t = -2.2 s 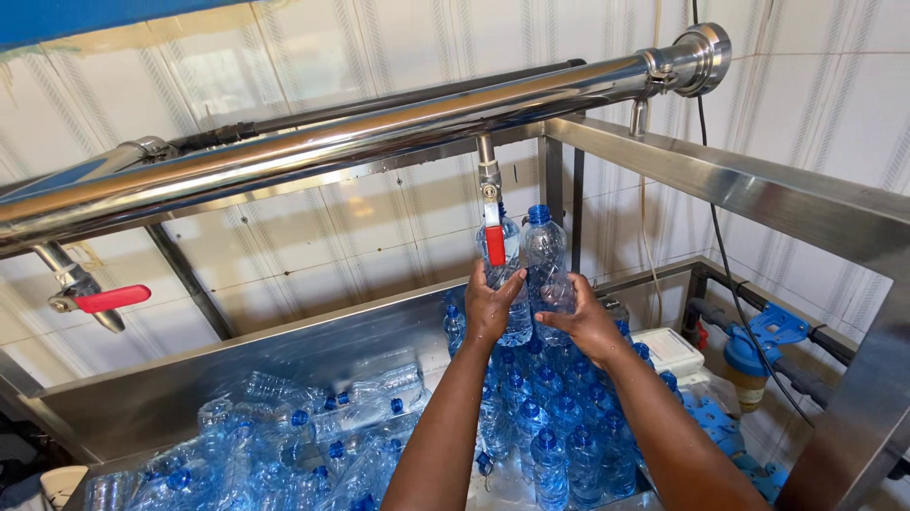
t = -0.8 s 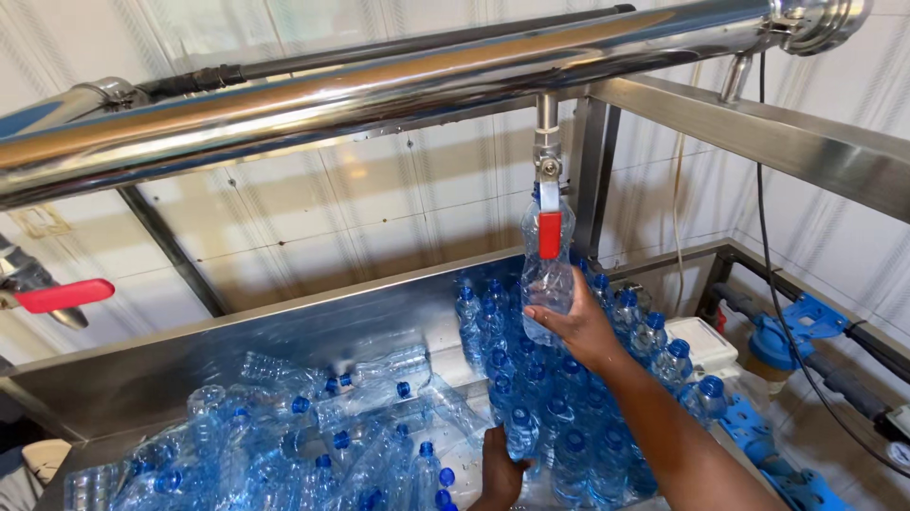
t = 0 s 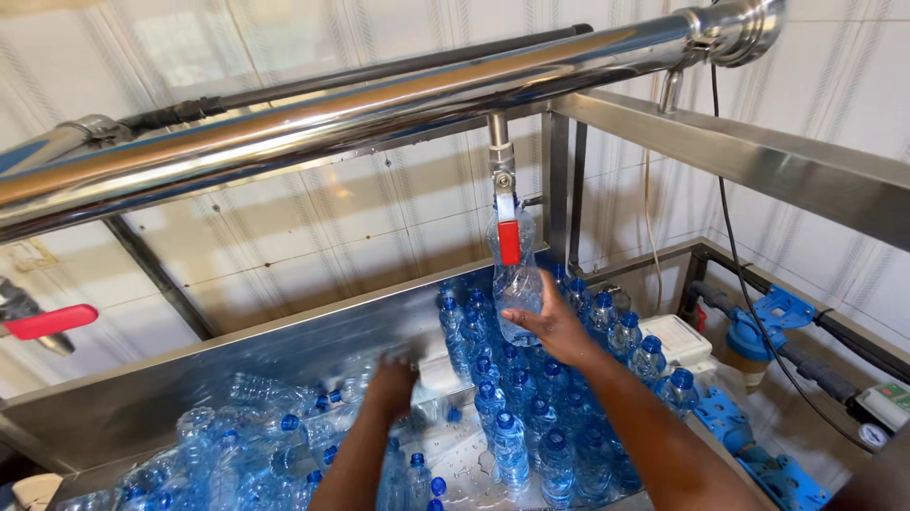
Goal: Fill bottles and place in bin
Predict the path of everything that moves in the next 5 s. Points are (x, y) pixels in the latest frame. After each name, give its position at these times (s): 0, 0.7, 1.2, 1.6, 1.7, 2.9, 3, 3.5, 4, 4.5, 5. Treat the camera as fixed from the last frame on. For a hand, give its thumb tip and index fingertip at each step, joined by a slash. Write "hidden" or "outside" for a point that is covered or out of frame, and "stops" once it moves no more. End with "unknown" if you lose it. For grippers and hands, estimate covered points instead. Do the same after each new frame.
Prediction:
clear blue plastic bottle: (516, 277) (512, 277) (518, 283) (518, 284) (518, 284) (523, 286) (522, 286) (527, 293) (476, 354) (524, 499) (532, 501)
clear blue plastic bottle: (419, 397) (598, 319) (594, 289) (588, 289) (588, 289) (595, 298) (597, 298) (590, 297) (553, 287) (514, 298) (516, 289)
left hand: (409, 390)/(415, 379) (527, 293)/(494, 272) (530, 277)/(507, 270) (530, 273)/(509, 263) (529, 274)/(509, 263) (531, 275)/(513, 265) (529, 278)/(510, 268) (538, 271)/(524, 263) (492, 374)/(472, 356) (541, 506)/(508, 480) (429, 413)/(435, 408)
right hand: (503, 313)/(522, 271) (542, 339)/(532, 309) (558, 323)/(561, 292) (549, 318)/(565, 286) (554, 313)/(566, 284) (555, 327)/(576, 279) (556, 327)/(577, 279) (557, 321)/(582, 275) (533, 316)/(557, 265) (501, 327)/(521, 285) (517, 330)/(535, 293)

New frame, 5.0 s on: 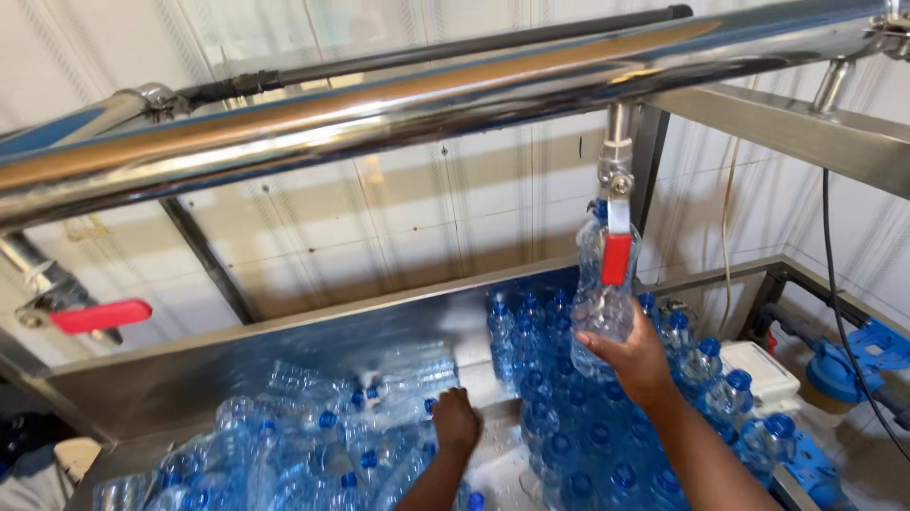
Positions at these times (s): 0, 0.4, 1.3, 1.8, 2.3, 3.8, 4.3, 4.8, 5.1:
clear blue plastic bottle: (603, 294) (601, 288) (607, 307) (622, 331) (615, 329) (630, 331) (606, 325) (463, 347) (466, 339)
clear blue plastic bottle: (417, 373) (418, 375) (679, 348) (668, 347) (727, 323) (714, 318) (675, 301) (586, 303) (583, 300)
left hand: (462, 407)/(468, 403) (444, 364)/(443, 354) (595, 391)/(637, 402) (605, 289)/(569, 265) (617, 293)/(580, 276) (624, 298)/(587, 276) (612, 295)/(584, 277) (450, 341)/(448, 341) (484, 346)/(467, 335)
right hand: (580, 335)/(598, 296) (584, 333)/(608, 291) (643, 364)/(582, 325) (623, 362)/(602, 324) (645, 337)/(659, 298) (629, 324)/(653, 285) (622, 330)/(655, 283) (568, 327)/(578, 289) (579, 337)/(591, 302)

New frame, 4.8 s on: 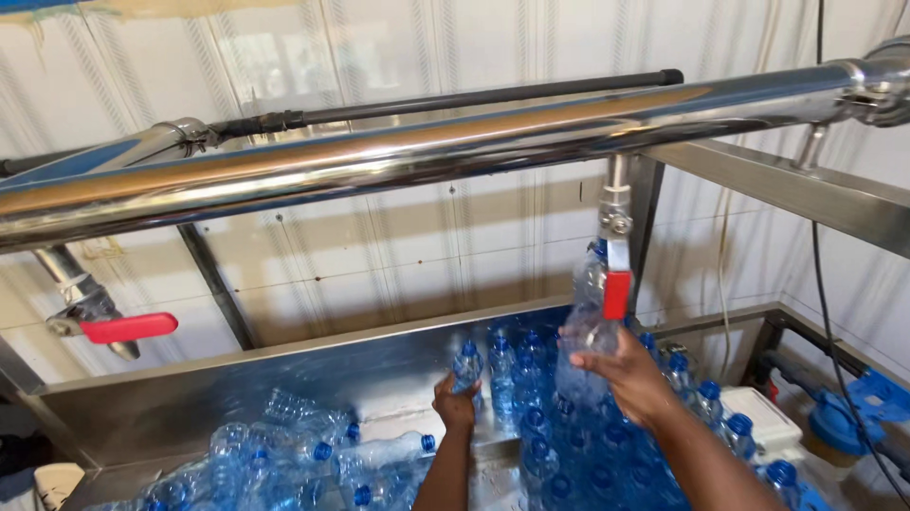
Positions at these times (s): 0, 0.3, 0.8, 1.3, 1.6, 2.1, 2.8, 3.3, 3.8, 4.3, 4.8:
clear blue plastic bottle: (591, 326) (595, 328) (592, 322) (595, 333) (604, 341) (622, 356) (625, 356) (626, 353) (634, 357) stops
clear blue plastic bottle: (385, 454) (385, 454) (382, 437) (501, 384) (658, 410) (690, 396) (692, 362) (693, 361) (694, 358) (685, 348) (685, 327)
left hand: (452, 371)/(450, 371) (486, 378)/(468, 366) (413, 454)/(394, 433) (505, 397)/(500, 356) (629, 374)/(586, 330) (623, 321)/(584, 300) stops
right hand: (572, 355)/(581, 320) (582, 365)/(594, 333) (576, 365)/(592, 327) (574, 385)/(593, 316) (603, 413)/(602, 335) (640, 386)/(646, 356) (643, 362)/(655, 329) (645, 365)/(658, 330) (648, 365)/(659, 329) (632, 376)/(663, 325) (639, 364)/(675, 313)

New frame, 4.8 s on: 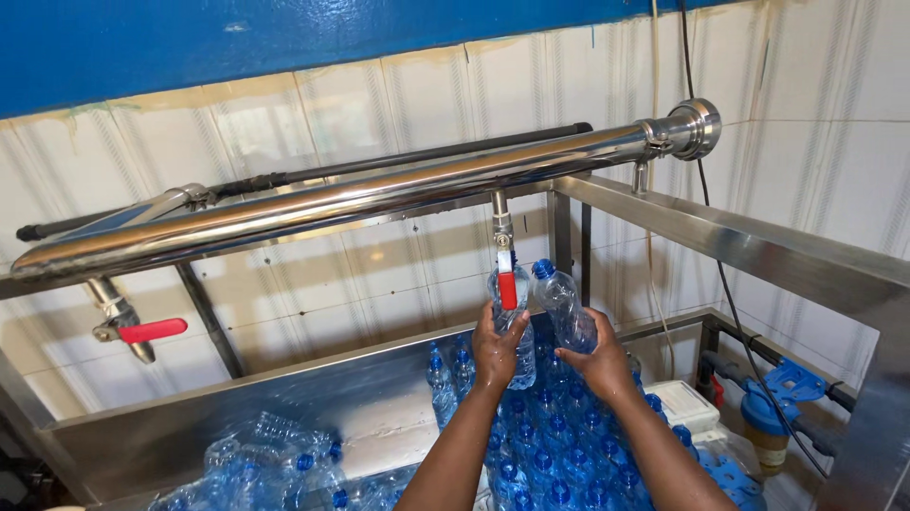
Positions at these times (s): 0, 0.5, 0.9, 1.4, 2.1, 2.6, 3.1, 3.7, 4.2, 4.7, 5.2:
clear blue plastic bottle: (513, 326) (454, 363) (452, 406) stops
clear blue plastic bottle: (564, 309) (539, 322) (524, 323) (520, 325) (515, 327) (512, 324) (509, 330) (512, 323) (513, 323) (513, 330) (514, 333)
clear blue plastic bottle: hidden hidden hidden hidden hidden (370, 510) (376, 413) (552, 342) (553, 371) (584, 352) (560, 335)
left hand: (529, 312)/(508, 301) (473, 377)/(440, 365) (444, 407)/(442, 406) (475, 411)/(444, 403) (392, 496)/(380, 479) outside/(369, 492) (419, 460)/(444, 428) (548, 400)/(571, 395) (544, 316)/(517, 312) (534, 313)/(517, 310) (533, 318)/(511, 310)
right hand: (554, 351)/(581, 308) (524, 360)/(551, 320) (505, 355)/(536, 314) (501, 350)/(530, 317) (495, 354)/(518, 322) (493, 353)/(524, 320) (496, 366)/(519, 327) (558, 372)/(533, 359) (547, 387)/(541, 354) (561, 383)/(592, 353) (555, 372)/(580, 327)

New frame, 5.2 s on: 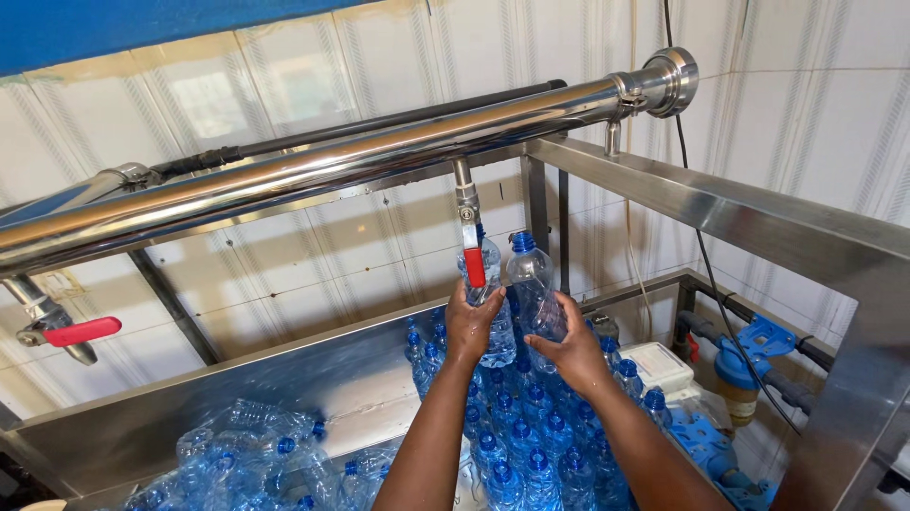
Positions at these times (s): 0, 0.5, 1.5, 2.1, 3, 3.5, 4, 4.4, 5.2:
clear blue plastic bottle: (488, 301) (492, 302) (438, 423) (441, 407) stops
clear blue plastic bottle: (533, 301) (534, 294) (471, 291) (466, 284) (490, 287) (494, 289) stops
clear blue plastic bottle: hidden hidden hidden (405, 466) (492, 329) (539, 310) stops
left hand: (505, 286)/(484, 279) (504, 288)/(484, 285) (468, 434)/(439, 422) (415, 452)/(423, 434) (493, 346)/(516, 334) (520, 293)/(489, 278) stops
right hand: (528, 338)/(553, 292) (530, 330)/(554, 283) (475, 325)/(502, 290) (482, 327)/(510, 288) (514, 371)/(507, 325) (533, 344)/(529, 334) stops

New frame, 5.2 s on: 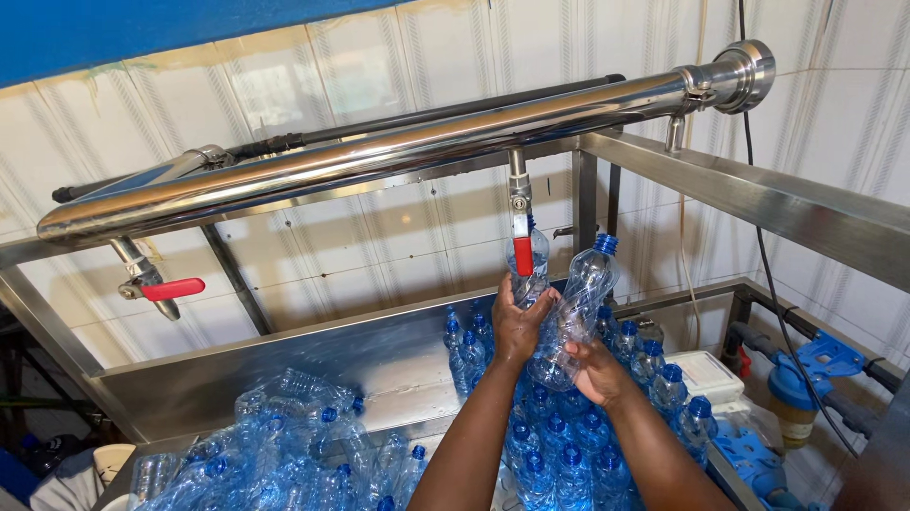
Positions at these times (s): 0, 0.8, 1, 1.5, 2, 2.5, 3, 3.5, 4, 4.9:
clear blue plastic bottle: (532, 281) (536, 289) (539, 294) (478, 372) (477, 436) (478, 453) (478, 453) (478, 453) (478, 453) hidden
clear blue plastic bottle: (576, 312) (585, 303) (591, 295) (555, 287) (536, 298) (537, 300) (526, 299) (520, 300) (529, 292) (532, 296)
clear blue plastic bottle: hidden hidden hidden hidden hidden hidden outside (386, 493) (551, 329) (571, 322)
left hand: (554, 289)/(524, 272) (559, 291)/(532, 277) (552, 284)/(530, 279) (498, 386)/(474, 373) (489, 455)/(480, 443) (448, 489)/(429, 469) outside (393, 492)/(413, 443) (551, 355)/(583, 351) (551, 285)/(533, 276)
right hand: (565, 345)/(565, 336) (573, 345)/(575, 310) (573, 337)/(595, 294) (541, 325)/(567, 285) (515, 330)/(547, 295) (515, 333)/(547, 295) (505, 335)/(530, 297) (502, 342)/(531, 302) (612, 363)/(567, 326) (574, 345)/(560, 335)

